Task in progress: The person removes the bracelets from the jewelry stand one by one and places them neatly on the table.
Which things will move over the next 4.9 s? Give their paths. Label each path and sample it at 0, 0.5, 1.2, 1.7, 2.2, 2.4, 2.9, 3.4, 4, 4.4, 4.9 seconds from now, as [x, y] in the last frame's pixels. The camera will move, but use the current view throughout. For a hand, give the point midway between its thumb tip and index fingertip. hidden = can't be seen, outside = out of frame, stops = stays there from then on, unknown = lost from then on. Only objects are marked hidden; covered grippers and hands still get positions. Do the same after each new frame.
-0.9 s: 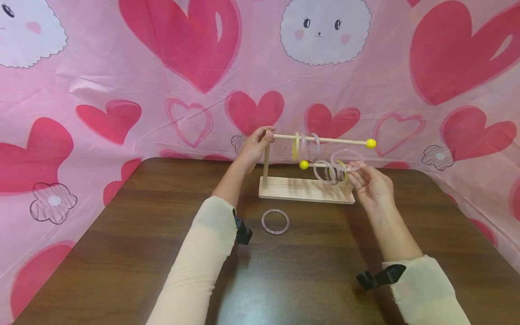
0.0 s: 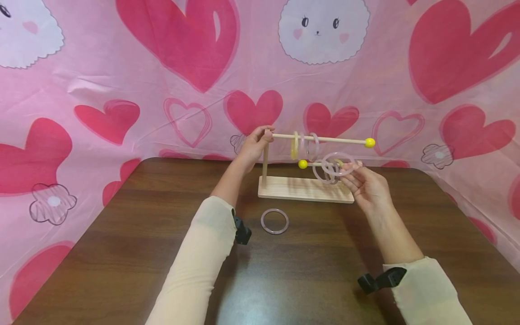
pale pink bangle: [340, 164] [332, 170] [324, 177] [316, 189] [310, 197] [310, 198] [309, 201] [309, 207] [309, 212] [308, 214] [306, 218]
right hand: [354, 165] [349, 169] [339, 177] [329, 186] [325, 193] [324, 195] [323, 197] [322, 203] [319, 207] [316, 210] [314, 214]

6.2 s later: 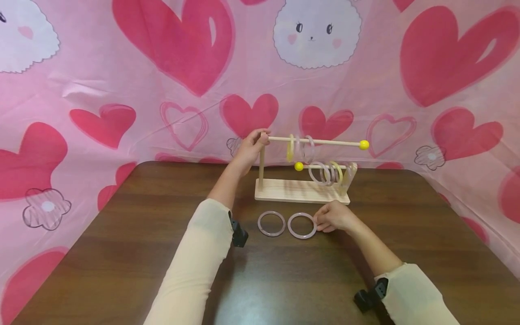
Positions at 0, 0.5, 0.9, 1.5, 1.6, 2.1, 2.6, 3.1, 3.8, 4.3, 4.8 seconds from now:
right hand: [315, 222] [316, 222] [316, 222] [315, 216] [314, 214] [316, 198] [315, 185] [316, 171] [313, 156] [312, 152] [311, 150]

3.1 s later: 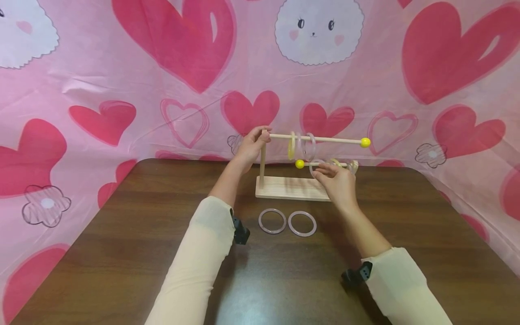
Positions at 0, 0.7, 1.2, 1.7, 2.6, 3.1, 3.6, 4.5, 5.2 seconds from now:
translucent mauve bangle: [310, 145] [310, 145] [310, 145] [309, 144] [314, 142] [319, 142] [323, 141] [335, 142] [340, 143]
right hand: [317, 168] [314, 154] [313, 150] [312, 148] [318, 147] [323, 146] [327, 147] [339, 146] [345, 147]

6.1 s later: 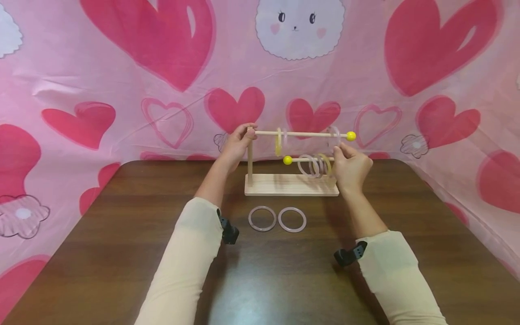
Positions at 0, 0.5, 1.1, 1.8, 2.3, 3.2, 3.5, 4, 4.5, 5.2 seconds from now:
translucent mauve bangle: [333, 139] [340, 139] [344, 139] [347, 138] [351, 138] [368, 135] [366, 138] [348, 148] [341, 162] [332, 177]
right hand: [340, 143] [347, 143] [351, 142] [353, 142] [355, 142] [373, 141] [376, 142] [362, 150] [353, 161] [344, 176]

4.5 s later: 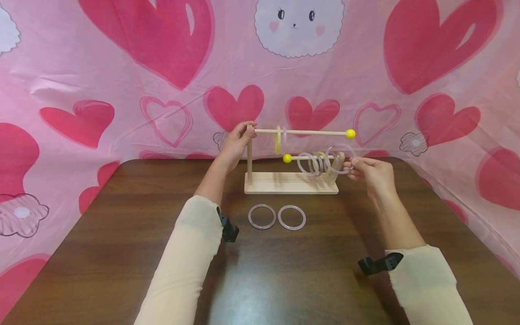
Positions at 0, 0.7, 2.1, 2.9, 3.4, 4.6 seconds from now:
translucent mauve bangle: [340, 160] [331, 174] [324, 206] [323, 215] stops
right hand: [353, 159] [343, 173] [334, 200] [332, 210] stops

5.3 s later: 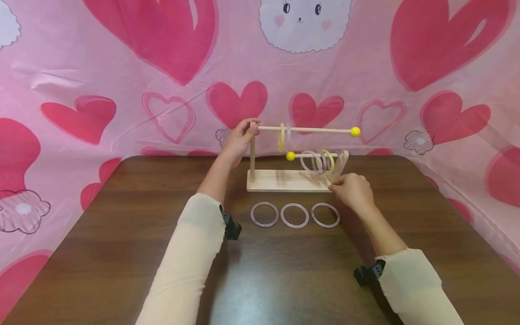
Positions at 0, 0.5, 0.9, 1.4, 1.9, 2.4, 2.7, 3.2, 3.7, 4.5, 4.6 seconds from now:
pale pink bangle: [288, 136] [288, 136] [288, 136] [288, 136] [289, 135] [289, 136] [291, 135] [293, 133] [300, 130] [309, 129] [311, 129]
right hand: [332, 186] [322, 167] [306, 150] [291, 138] [287, 140] [286, 139] [288, 138] [293, 136] [302, 132] [316, 133] [317, 133]

